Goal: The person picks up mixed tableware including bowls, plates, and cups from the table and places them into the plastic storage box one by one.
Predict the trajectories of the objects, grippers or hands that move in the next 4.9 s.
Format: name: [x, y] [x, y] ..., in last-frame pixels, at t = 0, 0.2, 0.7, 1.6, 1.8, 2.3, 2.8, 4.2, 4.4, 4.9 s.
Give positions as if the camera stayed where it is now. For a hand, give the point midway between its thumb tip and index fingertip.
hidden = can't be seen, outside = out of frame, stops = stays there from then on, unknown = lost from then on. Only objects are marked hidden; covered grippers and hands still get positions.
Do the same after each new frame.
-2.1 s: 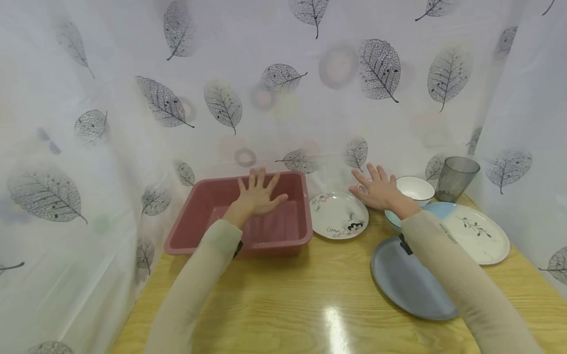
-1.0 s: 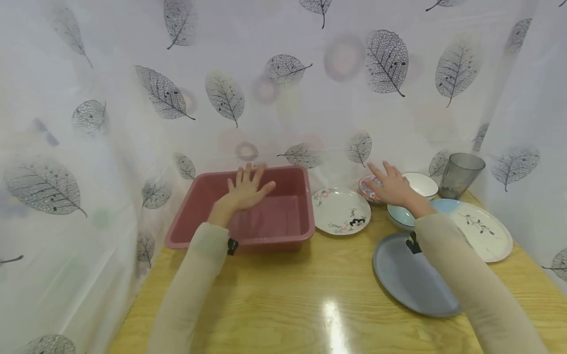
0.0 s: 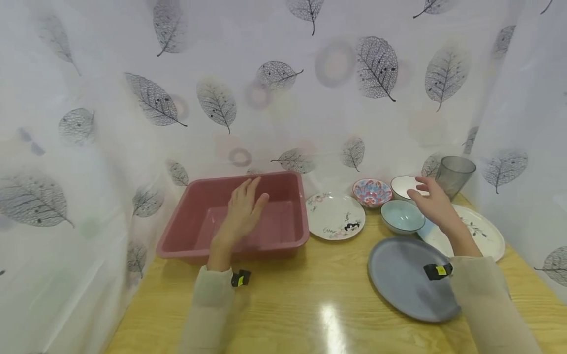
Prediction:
left hand: [263, 184] [264, 188] [263, 194] stops
right hand: [414, 182] [408, 187] [376, 210] [361, 217] stops

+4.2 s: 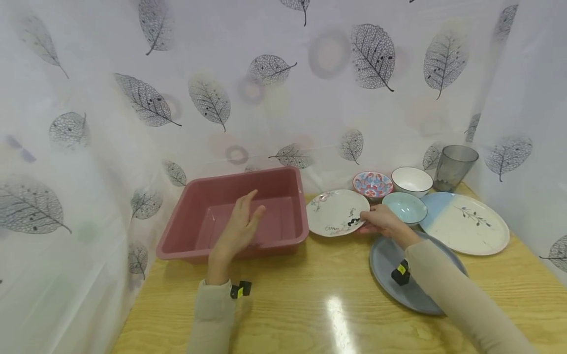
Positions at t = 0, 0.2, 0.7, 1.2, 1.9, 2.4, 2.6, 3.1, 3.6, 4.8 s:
white plate with floral and black cat pattern: [338, 212] [338, 214] [337, 214] [341, 210] [346, 203] [356, 191] [357, 190] [354, 189] [350, 189] [331, 195]
right hand: [359, 218] [359, 219] [359, 215] [363, 210] [369, 204] [382, 196] [385, 193] [381, 195] [377, 196] [362, 203]

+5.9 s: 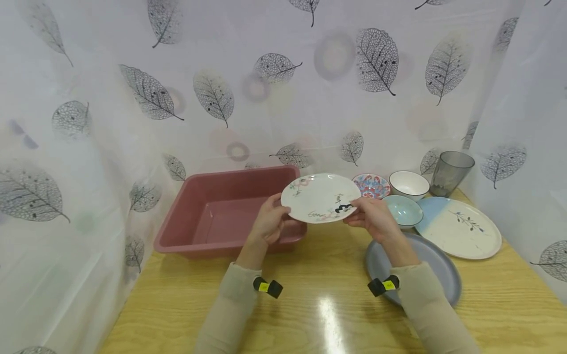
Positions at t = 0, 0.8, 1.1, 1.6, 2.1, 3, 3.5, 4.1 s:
white plate with floral and black cat pattern: [321, 198] [303, 196] [297, 194] [276, 194] [259, 198] [245, 201] [237, 204] [227, 207]
left hand: [287, 202] [269, 201] [262, 200] [243, 202] [227, 207] [216, 209] [210, 210] [201, 212]
right hand: [349, 204] [336, 193] [332, 194] [316, 193] [305, 191] [297, 195] stops

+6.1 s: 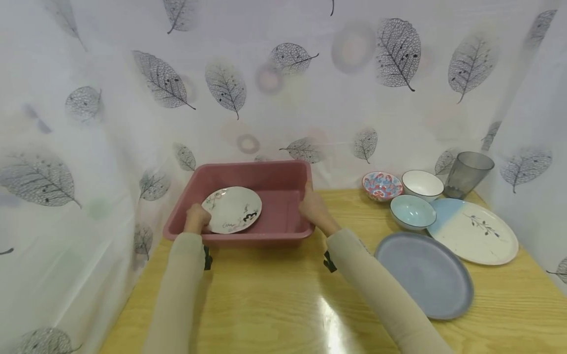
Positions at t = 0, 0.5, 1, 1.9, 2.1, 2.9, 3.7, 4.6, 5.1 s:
left hand: [202, 220] [204, 219] [207, 218] [206, 218] [207, 218] [209, 191] [233, 176] [261, 177] [262, 181]
right hand: [308, 190] [306, 191] [307, 190] [306, 189] [304, 187] [339, 177] [404, 199] [466, 256] [461, 265]

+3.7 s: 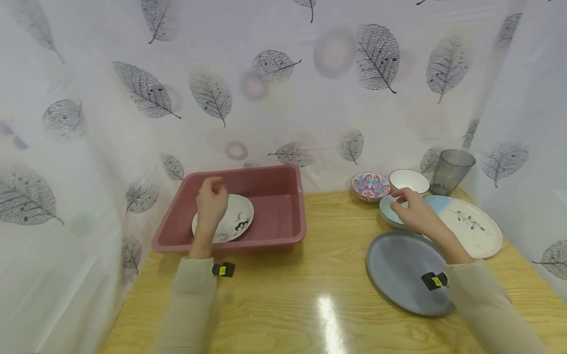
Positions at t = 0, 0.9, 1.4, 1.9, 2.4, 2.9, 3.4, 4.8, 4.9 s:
gray round plate: [412, 274] [412, 274] [416, 273] [416, 273] [416, 272] [414, 268] [404, 260] [325, 198] [323, 199]
left hand: [221, 183] [249, 183] [250, 186] [253, 189] [254, 190] [256, 191] [257, 190] [290, 197] [287, 198]
right hand: [391, 199] [453, 252] [448, 261] unknown

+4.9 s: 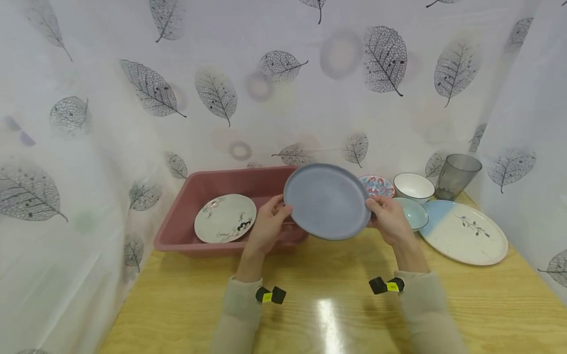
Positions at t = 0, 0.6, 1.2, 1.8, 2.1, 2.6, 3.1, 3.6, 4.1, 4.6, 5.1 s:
gray round plate: [328, 202] [323, 195] [313, 191] [307, 190] [303, 187] [284, 182] [263, 180] [243, 184] [225, 193] [214, 200] [216, 204]
left hand: [291, 199] [287, 199] [279, 197] [273, 197] [270, 196] [253, 193] [236, 193] [219, 198] [206, 205] [196, 209] [198, 212]
right hand: [366, 200] [360, 193] [349, 184] [344, 183] [339, 186] [314, 203] [301, 212] stops

